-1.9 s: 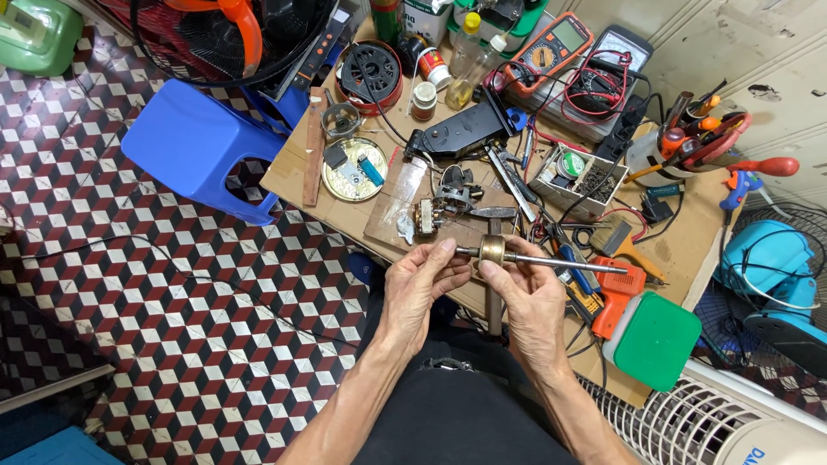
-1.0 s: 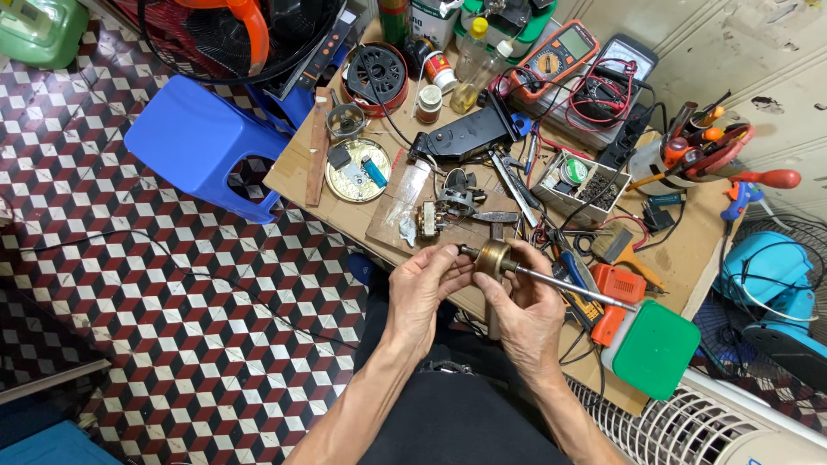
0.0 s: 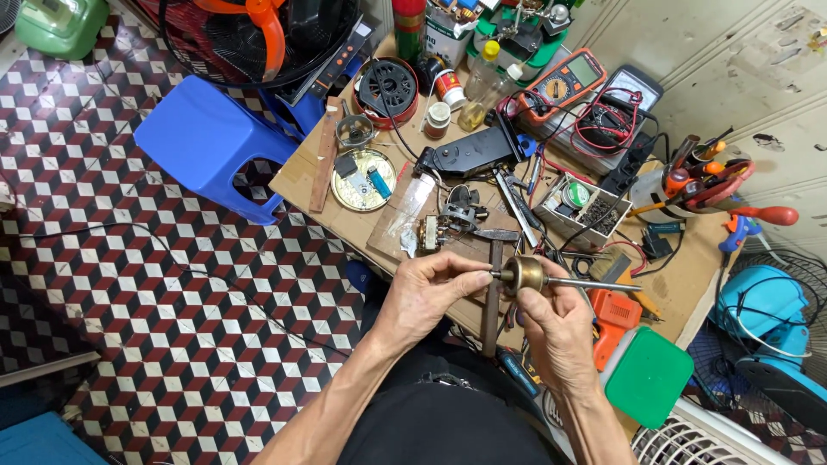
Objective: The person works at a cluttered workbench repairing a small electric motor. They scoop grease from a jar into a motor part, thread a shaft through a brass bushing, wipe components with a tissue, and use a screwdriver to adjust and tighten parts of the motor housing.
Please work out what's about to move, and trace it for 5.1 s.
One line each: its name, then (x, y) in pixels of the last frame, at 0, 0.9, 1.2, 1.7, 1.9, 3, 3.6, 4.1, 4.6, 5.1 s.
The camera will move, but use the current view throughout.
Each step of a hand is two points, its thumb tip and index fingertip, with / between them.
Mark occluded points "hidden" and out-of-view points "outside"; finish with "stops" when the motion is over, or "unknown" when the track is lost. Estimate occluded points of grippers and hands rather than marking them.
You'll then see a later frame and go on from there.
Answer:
metal shaft with brass rotor: (527, 275) (512, 268) (510, 267) (513, 271) (512, 272) (507, 268) (517, 267) (513, 268) (504, 271) (504, 273)
left hand: (483, 280)/(488, 270) (461, 255)/(473, 253) (459, 257)/(478, 247) (472, 279)/(482, 260) (481, 280)/(490, 262) (472, 277)/(472, 265) (480, 280)/(476, 256) (474, 272)/(473, 257) (471, 282)/(471, 268) (470, 284)/(468, 270)
right hand: (529, 292)/(525, 261) (503, 287)/(520, 253) (497, 289)/(523, 253) (515, 282)/(511, 254) (510, 285)/(510, 253) (505, 282)/(510, 253) (513, 277)/(512, 252) (509, 274)/(508, 256) (503, 276)/(501, 266) (502, 278)/(499, 270)

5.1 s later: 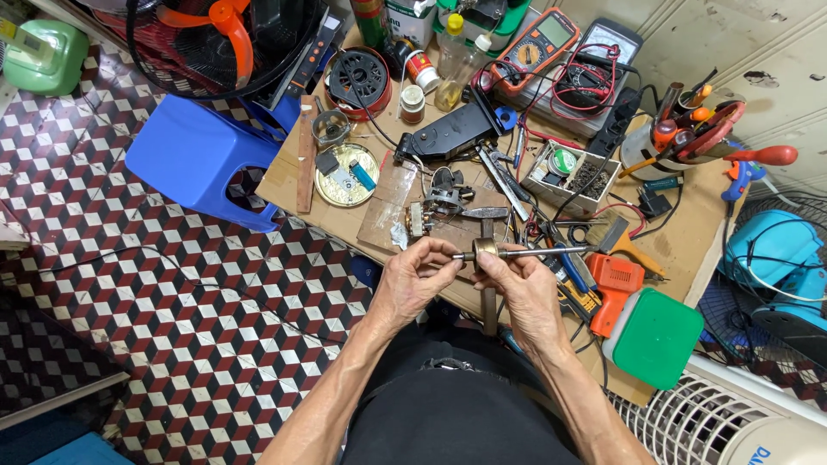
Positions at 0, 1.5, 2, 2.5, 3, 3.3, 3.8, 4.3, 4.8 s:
metal shaft with brass rotor: (490, 253) (483, 265) (483, 263) (480, 262) (480, 254) (489, 248) (449, 241) (421, 233) (417, 208)
left hand: (456, 268)/(454, 255) (449, 280)/(447, 265) (443, 274)/(444, 260) (447, 274)/(446, 263) (423, 266)/(418, 267) (389, 262)/(400, 276) (431, 269)/(439, 221) (414, 245)/(432, 229) (414, 209)/(422, 213)
right hand: (486, 259)/(486, 251) (480, 293)/(485, 245) (479, 282)/(484, 245) (474, 281)/(481, 244) (477, 268)/(479, 241) (489, 259)/(489, 238) (455, 249)/(453, 240) (435, 251)/(424, 243) (457, 275)/(467, 279)

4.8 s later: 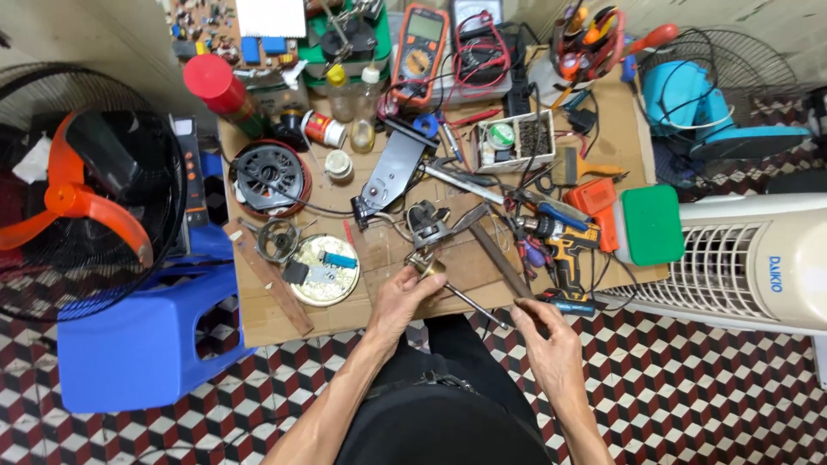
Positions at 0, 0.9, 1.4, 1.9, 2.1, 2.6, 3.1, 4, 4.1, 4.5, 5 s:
metal shaft with brass rotor: (435, 274) (373, 266) (360, 283) (392, 264) (404, 255) (394, 230) (352, 239) (402, 268) (402, 267) (385, 284) (381, 290)
round vented motor cover: (269, 177) (269, 177) (269, 177) (269, 177) (269, 177) (274, 185) (279, 220) (282, 174) stops
left hand: (439, 279)/(439, 273) (386, 264)/(374, 259) (373, 276)/(362, 280) (264, 227)/(266, 226) (264, 194)/(246, 200) (261, 206)/(256, 212) (258, 234)/(259, 236) (257, 201)/(245, 186) (244, 220)/(242, 211) (285, 270)/(282, 266) (301, 253)/(306, 250)
right hand: (516, 311)/(518, 303) (424, 293)/(433, 254) (366, 302)/(372, 266) (390, 284)/(402, 252) (402, 271)/(412, 242) (392, 249)/(400, 223) (345, 253)/(361, 235) (388, 284)/(407, 262) (391, 281)/(408, 264) (377, 299)/(395, 275) (374, 302)/(393, 281)

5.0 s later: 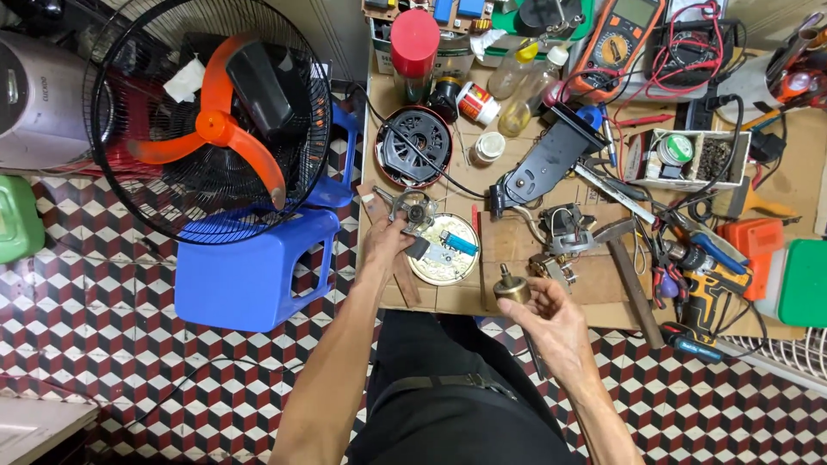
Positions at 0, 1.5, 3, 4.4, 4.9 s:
metal shaft with brass rotor: (512, 293) (492, 262) (494, 255) (511, 273) hidden
metal motor housing bracket with rod: (412, 212) (468, 252) (492, 254) (532, 279) (584, 342)
left hand: (404, 222)/(407, 219) (467, 270)/(454, 243) (463, 266)/(453, 244) (473, 231)/(488, 220) (546, 348)/(565, 297)
right hand: (506, 306)/(522, 285) (483, 279)/(499, 262) (484, 269)/(490, 267) (497, 294)/(526, 257) (521, 337)/(550, 288)

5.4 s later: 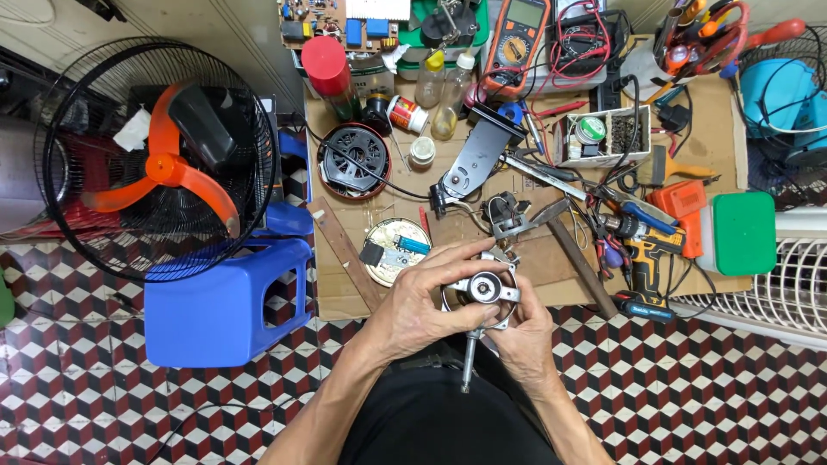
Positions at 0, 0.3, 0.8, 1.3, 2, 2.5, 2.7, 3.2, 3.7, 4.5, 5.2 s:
metal shaft with brass rotor: hidden hidden hidden hidden hidden hidden hidden hidden (480, 271) (552, 266) (530, 240)
metal motor housing bracket with rod: (482, 293) (483, 293) (486, 294) (486, 289) (486, 289) (477, 282) (470, 280) (471, 271) (397, 239) (379, 244) (347, 282)
left hand: (488, 317)/(498, 265) (490, 318)/(501, 270) (494, 317)/(506, 270) (495, 311)/(499, 266) (497, 311)/(503, 265) (484, 306)/(486, 261) (477, 302)/(477, 256) (477, 297)/(476, 252) (366, 230)/(391, 223) (362, 243)/(389, 235) (334, 282)/(358, 266)
right hand: (474, 313)/(494, 271) (473, 310)/(495, 268) (469, 310)/(490, 268) (477, 308)/(500, 275) (482, 309)/(501, 272) (471, 301)/(491, 261) (467, 299)/(485, 258) (460, 290)/(485, 253) (469, 289)/(494, 258) (547, 269)/(572, 259) (537, 253)/(556, 241)

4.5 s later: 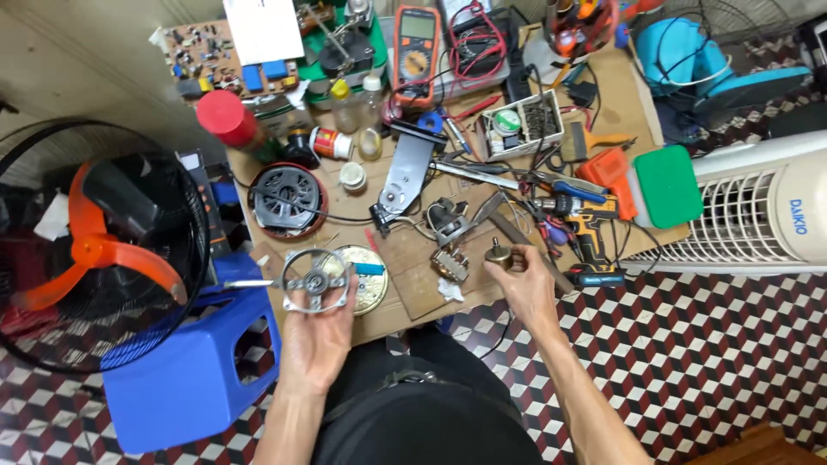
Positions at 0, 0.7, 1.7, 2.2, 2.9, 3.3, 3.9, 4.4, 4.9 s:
metal shaft with brass rotor: (499, 257) (476, 237) (489, 243) stops
metal motor housing bracket with rod: (317, 280) (293, 325) (341, 242) (331, 239) stops
crumpled white tissue: (450, 291) (450, 291) (438, 289) (445, 297) (459, 284) (439, 273) (487, 239) (569, 166) (534, 161)
steel caliper: (476, 174) (476, 174) (476, 174) (476, 174) (476, 174) (476, 174) (476, 174) (476, 174) (491, 153)
left hand: (298, 284)/(324, 269) (280, 329)/(303, 307) (327, 244)/(338, 261) (426, 294)/(438, 293) (430, 313)/(430, 307) (415, 284)/(416, 250) (482, 248)/(480, 241) (455, 178)/(441, 177) (530, 151)/(524, 159)
right hand: (487, 264)/(509, 249) (479, 250)/(494, 233) (445, 301)/(442, 293) (460, 304)/(454, 290) (483, 268)/(483, 258) (473, 267)/(476, 250) (481, 240)/(478, 236) (570, 166)/(562, 166) (540, 153)/(528, 153)

